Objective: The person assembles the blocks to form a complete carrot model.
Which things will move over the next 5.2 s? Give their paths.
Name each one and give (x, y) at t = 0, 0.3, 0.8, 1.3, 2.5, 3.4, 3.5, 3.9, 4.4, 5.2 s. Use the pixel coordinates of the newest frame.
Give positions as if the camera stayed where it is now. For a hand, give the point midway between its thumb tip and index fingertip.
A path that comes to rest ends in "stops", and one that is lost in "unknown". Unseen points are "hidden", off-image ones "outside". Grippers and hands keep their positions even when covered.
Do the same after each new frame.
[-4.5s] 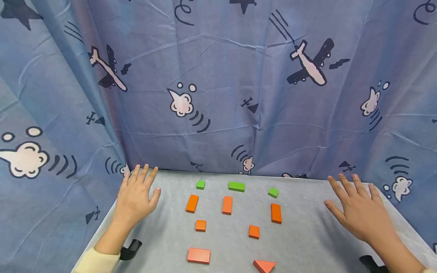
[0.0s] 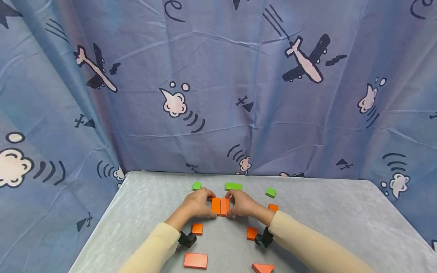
orange rectangular block: (274, 209) (274, 209) (274, 209) hidden (272, 212) (237, 207) stops
right hand: (234, 207) (233, 207) (241, 204) (265, 209) (279, 214) (244, 207) (242, 207) (240, 207) (241, 203) (244, 188)

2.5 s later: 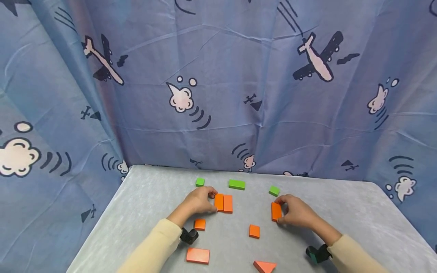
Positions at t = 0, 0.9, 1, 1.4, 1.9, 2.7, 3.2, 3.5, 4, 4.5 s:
orange rectangular block: (277, 212) (241, 205) (240, 205) stops
green rectangular block: (237, 184) (237, 184) (237, 184) (237, 184) (237, 184) (236, 184) (236, 184) (232, 186) (228, 190) (228, 191)
right hand: (282, 213) (247, 205) (245, 205) (243, 204) (244, 201) (247, 185) (247, 185) (243, 187) (239, 190) (239, 191)

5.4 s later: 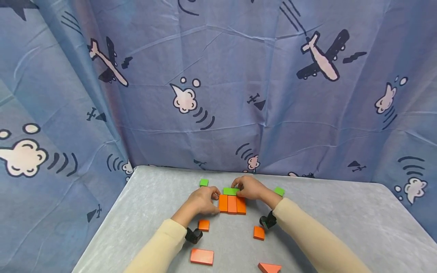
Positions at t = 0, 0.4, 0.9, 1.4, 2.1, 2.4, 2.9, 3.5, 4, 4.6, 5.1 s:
small green square block: (279, 191) (279, 191) (279, 191) (279, 191) (279, 191) (279, 191) (279, 191) (278, 191) (271, 188) (252, 184) (244, 184)
right hand: (242, 191) (242, 191) (243, 191) (243, 191) (257, 189) (268, 189) (281, 190) (284, 191) (277, 189) (257, 184) (250, 184)

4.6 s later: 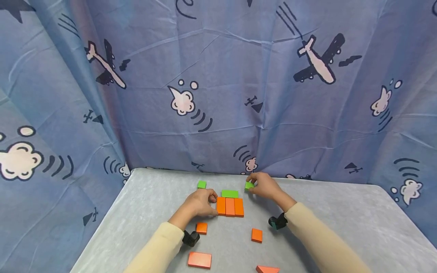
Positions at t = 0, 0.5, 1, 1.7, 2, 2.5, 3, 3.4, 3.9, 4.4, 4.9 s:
small green square block: (250, 186) (242, 187) stops
left hand: (225, 206) (226, 207) (225, 206) (225, 206) (226, 206) (226, 206) (225, 206) (226, 206) (226, 205) (218, 187) (211, 184)
right hand: (255, 186) (248, 186) (247, 188) (248, 188) (247, 188) (250, 193) (250, 205) stops

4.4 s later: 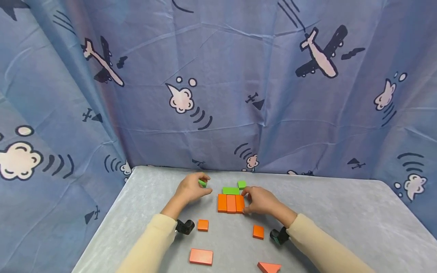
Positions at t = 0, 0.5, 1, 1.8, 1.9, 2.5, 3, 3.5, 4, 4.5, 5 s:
small green square block: (203, 183) (203, 182) (203, 182) (216, 182) (217, 183) stops
left hand: (219, 184) (212, 182) (211, 182) (223, 181) (225, 182) (227, 182) (227, 183) (226, 182) (223, 189) (214, 214) (208, 226)

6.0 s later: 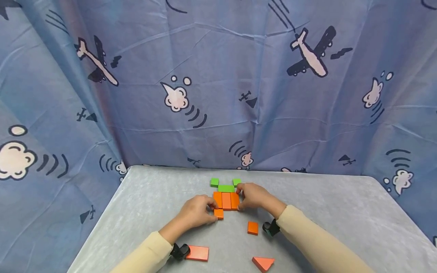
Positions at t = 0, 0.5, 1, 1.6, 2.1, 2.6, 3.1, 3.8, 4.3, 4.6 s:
small orange square block: (253, 227) (253, 227) (253, 227) (253, 227) (253, 227) (253, 227) (252, 227) (237, 214) (233, 214) (232, 214)
right hand: (244, 202) (245, 202) (245, 202) (244, 201) (250, 205) (257, 228) (257, 229) (243, 215) (239, 213) (239, 213)

